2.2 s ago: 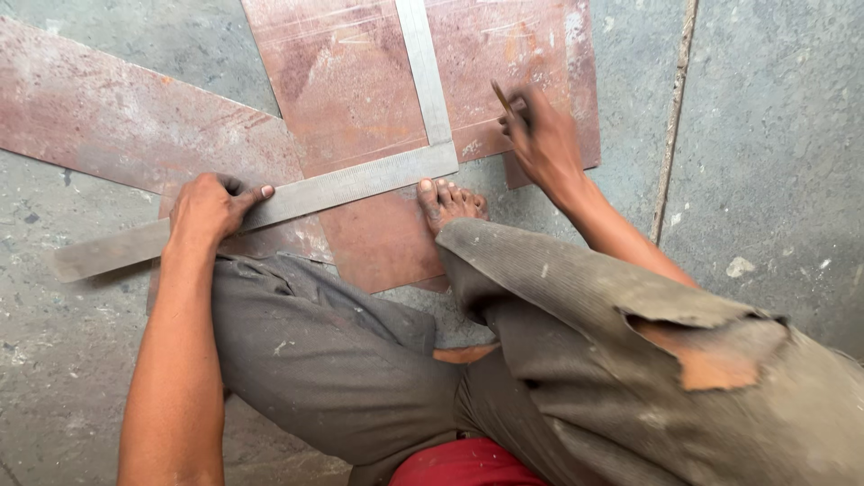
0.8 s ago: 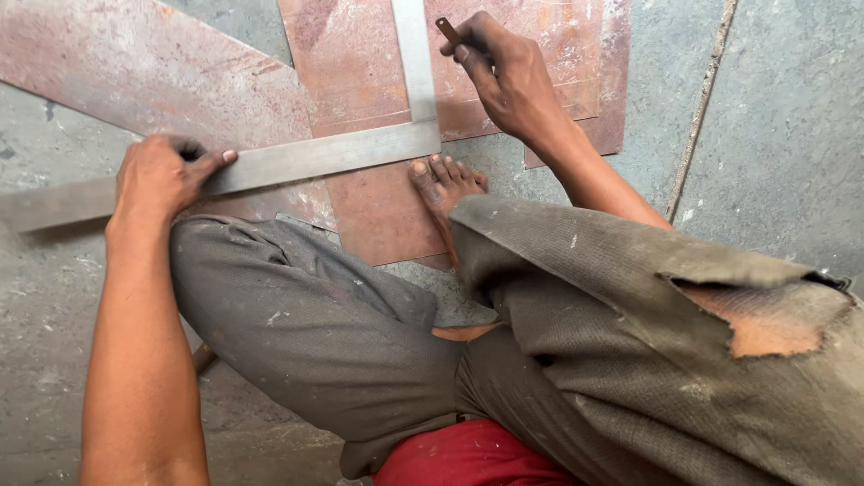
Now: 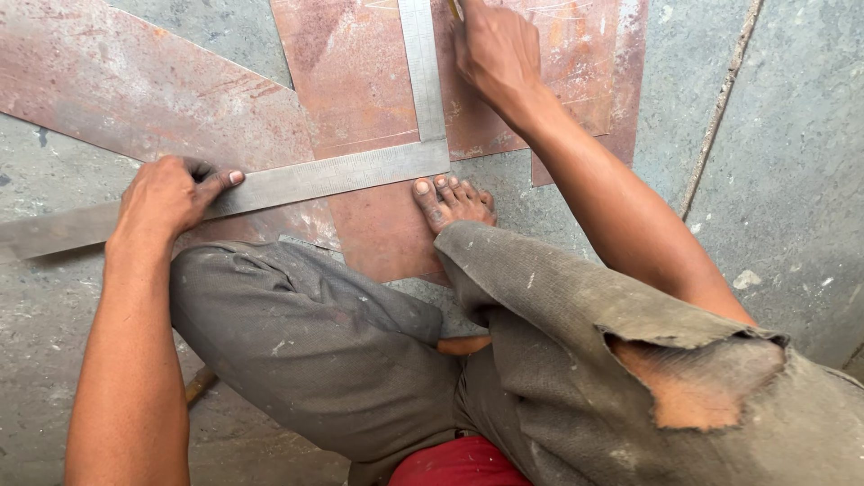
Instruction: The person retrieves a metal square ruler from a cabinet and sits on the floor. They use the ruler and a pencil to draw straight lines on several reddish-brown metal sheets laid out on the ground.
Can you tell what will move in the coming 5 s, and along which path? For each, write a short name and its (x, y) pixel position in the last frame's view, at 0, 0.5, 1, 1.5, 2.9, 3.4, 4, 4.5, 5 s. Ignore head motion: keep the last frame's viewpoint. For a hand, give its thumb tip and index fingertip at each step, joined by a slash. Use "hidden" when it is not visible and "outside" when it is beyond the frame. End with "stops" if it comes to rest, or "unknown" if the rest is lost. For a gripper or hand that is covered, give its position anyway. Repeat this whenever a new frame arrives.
metal L-shaped square ruler: (313, 180) (313, 176) (313, 170) (302, 173) (305, 175) (308, 172) (153, 128) (3, 153) (52, 130)
small yellow pencil-like marking tool: (456, 9) (464, 150) (458, 136) (493, 100) outside (502, 110) (629, 60) (608, 65) (586, 70)
large notched reddish-brown metal sheet: (432, 40) (432, 40) (432, 40) (432, 40) (432, 40) (432, 40) (432, 40) outside (423, 1)
left hand: (240, 178)/(212, 182) (241, 173)/(211, 179) (244, 166)/(215, 170) (229, 176)/(194, 183) (236, 176)/(200, 189) (231, 173)/(206, 176) (105, 231)/(114, 250) (85, 267)/(128, 270) (102, 246)/(125, 265)
right hand: (468, 17)/outside (476, 161)/(462, 135) (462, 138)/(451, 105) (507, 121)/(505, 100) (454, 19)/outside (509, 133)/(501, 107) (610, 59)/(619, 59) (582, 50)/(602, 56) (566, 63)/(564, 70)

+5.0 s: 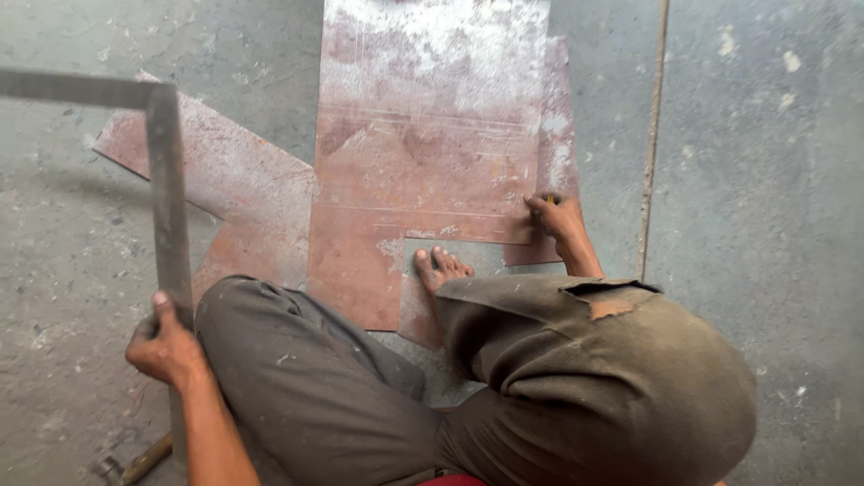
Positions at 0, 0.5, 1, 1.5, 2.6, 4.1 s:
metal L-shaped square ruler: (169, 203) (333, 208) (353, 215) (355, 213) (310, 248) (321, 258)
small yellow pencil-like marking tool: (548, 200) (505, 208) (505, 239) (444, 237) (509, 229) (432, 152)
left hand: (164, 288)/(171, 311) (294, 236)/(255, 216) (299, 229)/(275, 200) (299, 229)/(275, 198) (268, 234)/(236, 228) (277, 244)/(244, 246)
right hand: (533, 194)/(533, 200) (507, 208)/(511, 201) (504, 243)/(501, 234) (440, 243)/(443, 234) (496, 235)/(501, 223) (440, 160)/(434, 138)

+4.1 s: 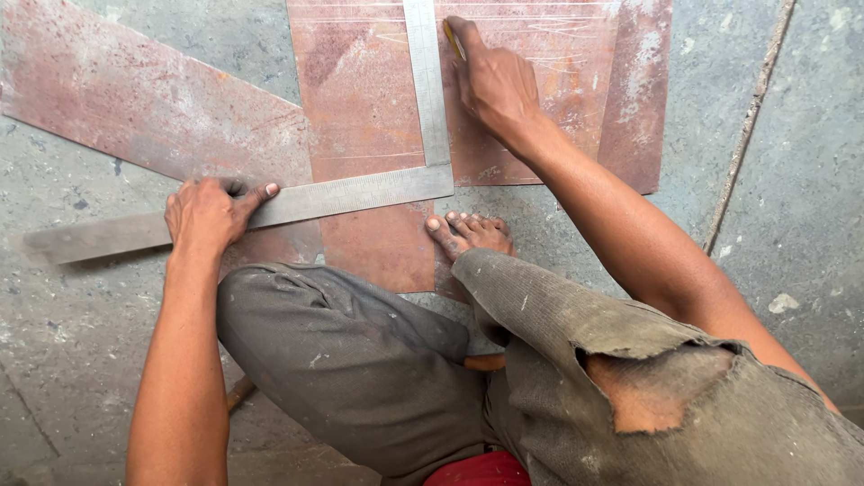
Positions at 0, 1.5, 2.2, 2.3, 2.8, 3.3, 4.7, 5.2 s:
metal L-shaped square ruler: (331, 197) (321, 195) (321, 202) (322, 202) (313, 200) (130, 260) hidden hidden
small yellow pencil-like marking tool: (455, 43) (510, 109) (445, 51) (440, 51) (501, 144) (612, 127) hidden hidden
large notched reddish-brown metal sheet: (452, 51) (452, 51) (452, 51) (452, 51) (452, 51) (450, 35) outside outside
narrow rectangular reddish-brown metal sheet: (639, 65) (639, 65) (639, 65) (639, 65) (639, 65) (639, 65) (639, 65) (595, 74)
left hand: (277, 190)/(239, 193) (265, 189)/(232, 193) (266, 194)/(234, 201) (266, 193)/(235, 201) (247, 200)/(216, 206) (151, 353)/(179, 366) unknown
right hand: (466, 54)/(457, 20) (522, 124)/(518, 108) (460, 65)/(446, 28) (452, 60)/(440, 25) (523, 174)/(509, 141) (596, 131)/(605, 123) outside/(723, 2) (619, 146)/(619, 152)

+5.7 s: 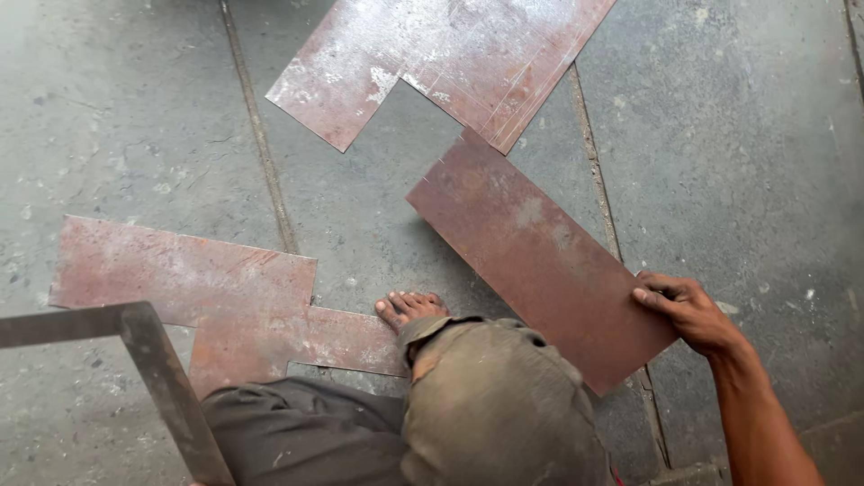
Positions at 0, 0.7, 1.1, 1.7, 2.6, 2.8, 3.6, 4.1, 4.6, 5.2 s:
metal L-shaped square ruler: (182, 412) (300, 314) (286, 320) (287, 320) (289, 323) (291, 325) (353, 230) (360, 232) (331, 196) (275, 149)
small yellow pencil-like marking tool: hidden hidden hidden (496, 205) (506, 187) (512, 191) (517, 207) (518, 224) (475, 217) (481, 216)
narrow rectangular reddish-brown metal sheet: (547, 257) (396, 119) (396, 130) (400, 152) (408, 170) (412, 171) (403, 179) (403, 179) (409, 182) (391, 144)
left hand: (188, 438)/(207, 458) (253, 380)/(259, 410) (245, 385)/(255, 410) (245, 387)/(254, 421) (247, 397)/(253, 425) (244, 400)/(253, 432) (325, 259)/(294, 244) (329, 265)/(297, 243) (305, 237)/(269, 227) (261, 235)/(222, 239)
right hand: (635, 289)/(623, 289) (508, 174)/(519, 161) (477, 189)/(489, 186) (474, 218)/(477, 208) (479, 198)/(481, 188) (487, 206)/(489, 192) (519, 212)/(516, 201) (520, 227)/(520, 217) (458, 227)/(474, 215) (447, 214)/(450, 199)

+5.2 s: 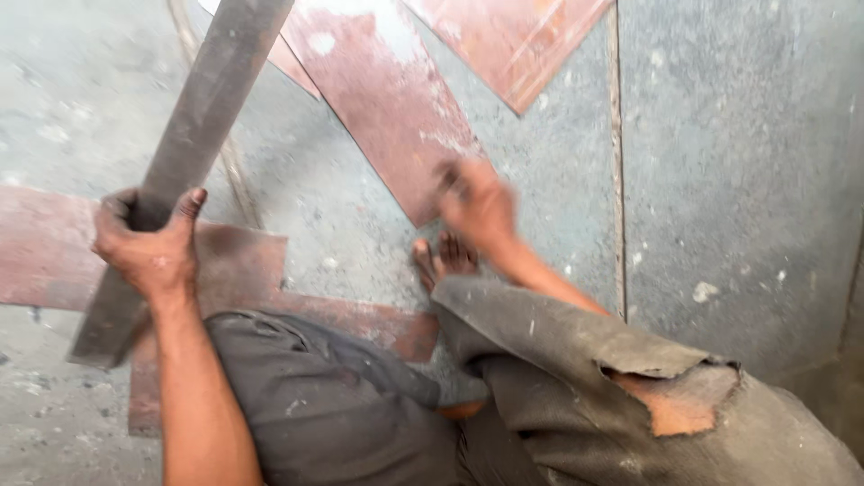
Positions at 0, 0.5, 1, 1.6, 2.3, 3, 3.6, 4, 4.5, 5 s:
metal L-shaped square ruler: (216, 81) (305, 171) (321, 201) stops
small yellow pencil-like marking tool: (478, 182) (484, 180) (499, 160) (494, 185) (435, 189) (469, 193) (497, 197) (427, 194) (431, 194) (406, 195)
narrow rectangular reddish-brown metal sheet: (382, 94) (352, 127) stops
left hand: (206, 200)/(152, 204) (253, 228)/(207, 206) (275, 246)/(233, 224) (286, 245)/(240, 223) stops
right hand: (445, 185)/(448, 166) (462, 189)/(472, 183) (508, 158)/(508, 154) (484, 191)/(490, 180) (427, 197)/(429, 186) (480, 179)/(483, 172) (490, 201)/(492, 189) (427, 201)/(422, 193) (428, 201)/(424, 191) (419, 190)/(414, 196)

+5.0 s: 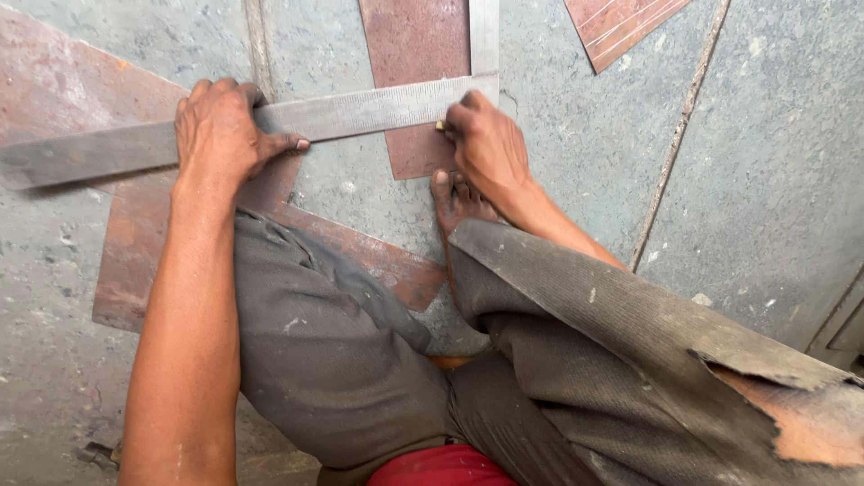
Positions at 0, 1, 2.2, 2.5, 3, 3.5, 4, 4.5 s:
metal L-shaped square ruler: (354, 112) (296, 130) (304, 75) (336, 33) stops
small yellow pencil-like marking tool: (444, 127) (492, 124) (518, 88) (548, 84) (477, 58) (464, 49) (483, 72) (452, 56)
left hand: (307, 149)/(257, 108) (237, 170)/(189, 128) (245, 114)/(191, 78) (278, 71)/(229, 28) (284, 78)/(233, 33) (288, 72)/(237, 26) stops
right hand: (460, 124)/(453, 130) (480, 127)/(480, 114) (504, 86)/(503, 79) (535, 89)/(542, 74) (468, 64)/(469, 53) (473, 51)/(473, 56) (469, 78)/(468, 62) (442, 63)/(445, 50)

